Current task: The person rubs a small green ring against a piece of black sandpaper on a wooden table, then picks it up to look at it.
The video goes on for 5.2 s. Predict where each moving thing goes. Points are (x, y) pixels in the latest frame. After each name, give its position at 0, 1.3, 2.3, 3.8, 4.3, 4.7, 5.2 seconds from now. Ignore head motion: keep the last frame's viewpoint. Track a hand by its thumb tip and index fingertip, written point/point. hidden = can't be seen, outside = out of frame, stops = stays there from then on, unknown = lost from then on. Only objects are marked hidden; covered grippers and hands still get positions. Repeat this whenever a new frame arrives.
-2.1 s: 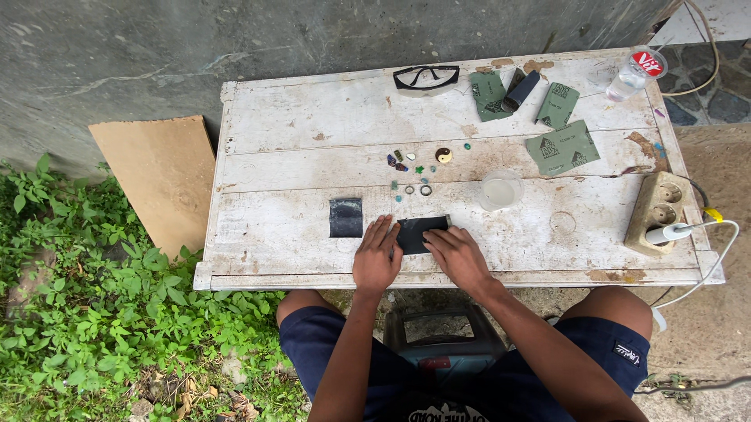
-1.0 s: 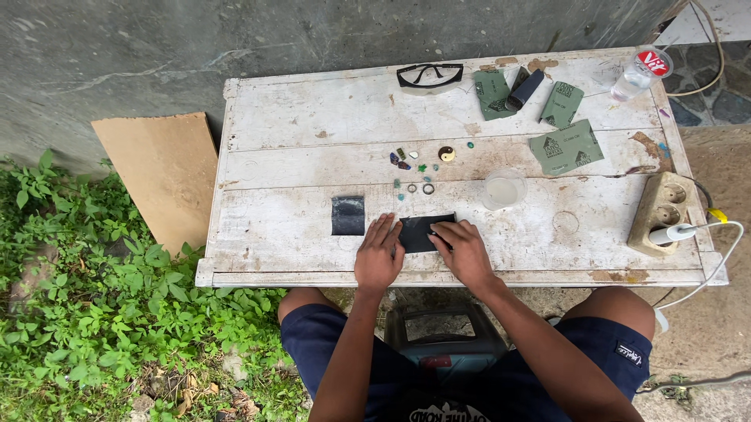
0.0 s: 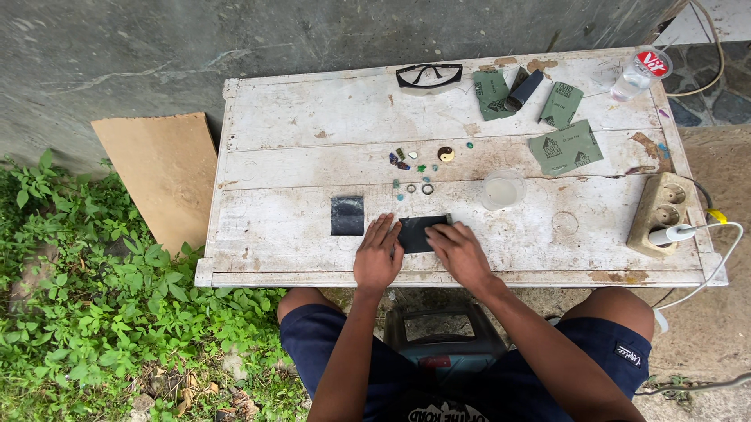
right hand: (430, 241)/(425, 232) (420, 244)/(420, 235) (428, 237)/(422, 225) (427, 241)/(424, 234) (427, 241)/(426, 232) (424, 245)/(419, 236) (443, 228)/(447, 220)

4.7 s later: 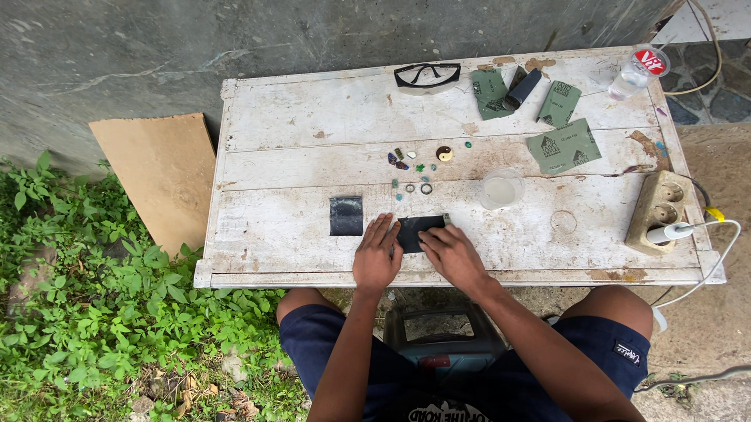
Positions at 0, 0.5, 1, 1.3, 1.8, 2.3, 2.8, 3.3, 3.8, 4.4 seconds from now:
small dark green and red ring: hidden (449, 220) (495, 190) (491, 194) (501, 171) hidden hidden hidden hidden hidden
right hand: (423, 244)/(418, 236) (441, 228)/(445, 219) (498, 196)/(495, 188) (499, 196)/(498, 199) (503, 181)/(499, 158) (498, 199)/(494, 197) (499, 191)/(499, 197) (498, 197)/(498, 201) (501, 197)/(501, 203) (488, 192)/(475, 187)

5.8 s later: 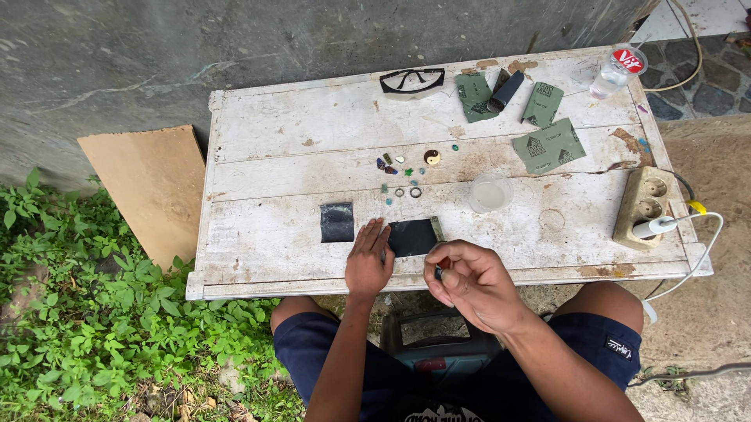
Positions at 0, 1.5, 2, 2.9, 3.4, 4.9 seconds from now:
small dark green and red ring: (440, 271) (458, 280) (462, 278) (448, 289) (439, 288) (433, 301)
right hand: (442, 275)/(430, 260) (460, 294)/(466, 267) (471, 280)/(458, 268) (443, 324)/(436, 272) (443, 291)/(420, 286) (412, 313)/(409, 280)

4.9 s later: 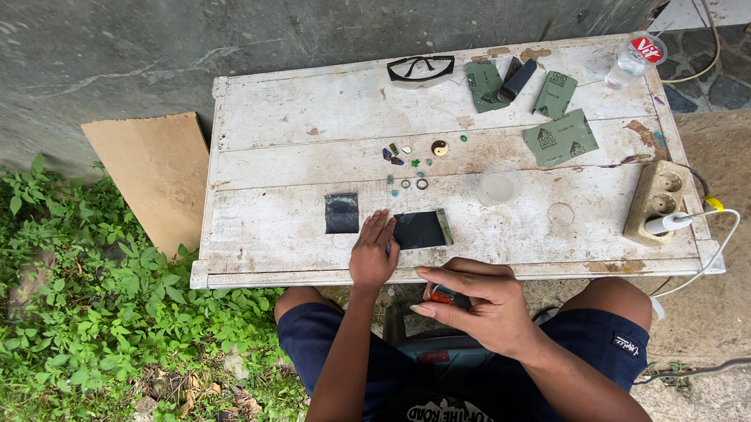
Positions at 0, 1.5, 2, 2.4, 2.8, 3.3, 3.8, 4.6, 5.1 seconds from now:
small dark green and red ring: (441, 295) (461, 272) (472, 303) (466, 303) (448, 296) (455, 307) (458, 309) (460, 294) (460, 290)
right hand: (419, 307)/(417, 274) (466, 277)/(452, 268) (475, 304)/(467, 299) (465, 319)/(467, 297) (452, 300)/(449, 287) (460, 314)/(469, 314) (452, 320)/(470, 313) (457, 309)/(484, 293) (459, 303)/(486, 293)

